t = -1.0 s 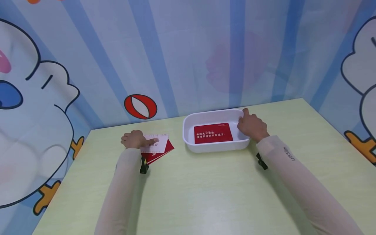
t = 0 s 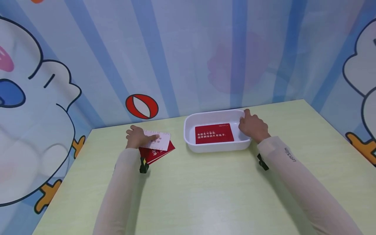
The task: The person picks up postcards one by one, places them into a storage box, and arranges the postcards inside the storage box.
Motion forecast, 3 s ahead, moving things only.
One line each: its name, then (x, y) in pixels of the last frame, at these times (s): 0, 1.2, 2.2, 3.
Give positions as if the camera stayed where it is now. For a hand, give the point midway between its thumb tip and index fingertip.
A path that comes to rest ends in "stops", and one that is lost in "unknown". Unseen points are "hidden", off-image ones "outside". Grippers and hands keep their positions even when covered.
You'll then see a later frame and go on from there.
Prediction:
pale pink postcard with red lettering: (155, 140) (156, 132) (172, 121) (189, 120)
left hand: (149, 132) (146, 129) (160, 117) (174, 111)

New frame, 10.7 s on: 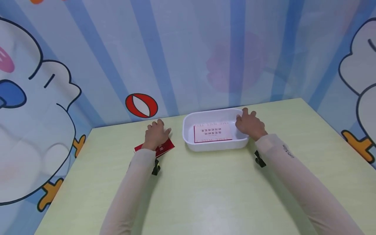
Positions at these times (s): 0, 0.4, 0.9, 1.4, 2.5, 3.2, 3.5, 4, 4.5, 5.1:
red postcard with large white characters: (161, 148) (161, 148) (158, 148) (158, 148) (161, 153) (169, 150) (171, 151) (170, 150) (171, 148) (172, 147)
left hand: (168, 127) (169, 131) (170, 136) (169, 138) (168, 137) (168, 136) (168, 137) (168, 134) (169, 131) (172, 129)

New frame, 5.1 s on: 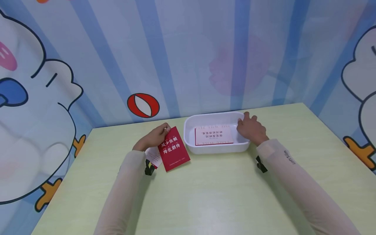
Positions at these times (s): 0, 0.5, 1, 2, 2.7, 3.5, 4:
red postcard with large white characters: (173, 149) (176, 143) (183, 138) (203, 125) (213, 126) (215, 127) (215, 130)
left hand: (172, 131) (173, 126) (177, 122) (188, 113) (197, 112) (200, 117) (199, 119)

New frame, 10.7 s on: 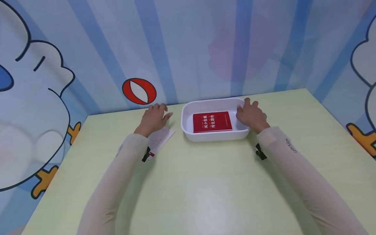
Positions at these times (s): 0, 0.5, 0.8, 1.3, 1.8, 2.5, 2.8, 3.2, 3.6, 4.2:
white postcard with a red stripe: (158, 140) (158, 140) (157, 139) (157, 140) (160, 141) (164, 141) (167, 139) (169, 138) (167, 134) (166, 131)
left hand: (170, 113) (169, 121) (168, 126) (169, 126) (170, 126) (168, 124) (167, 123) (167, 122) (165, 117) (165, 113)

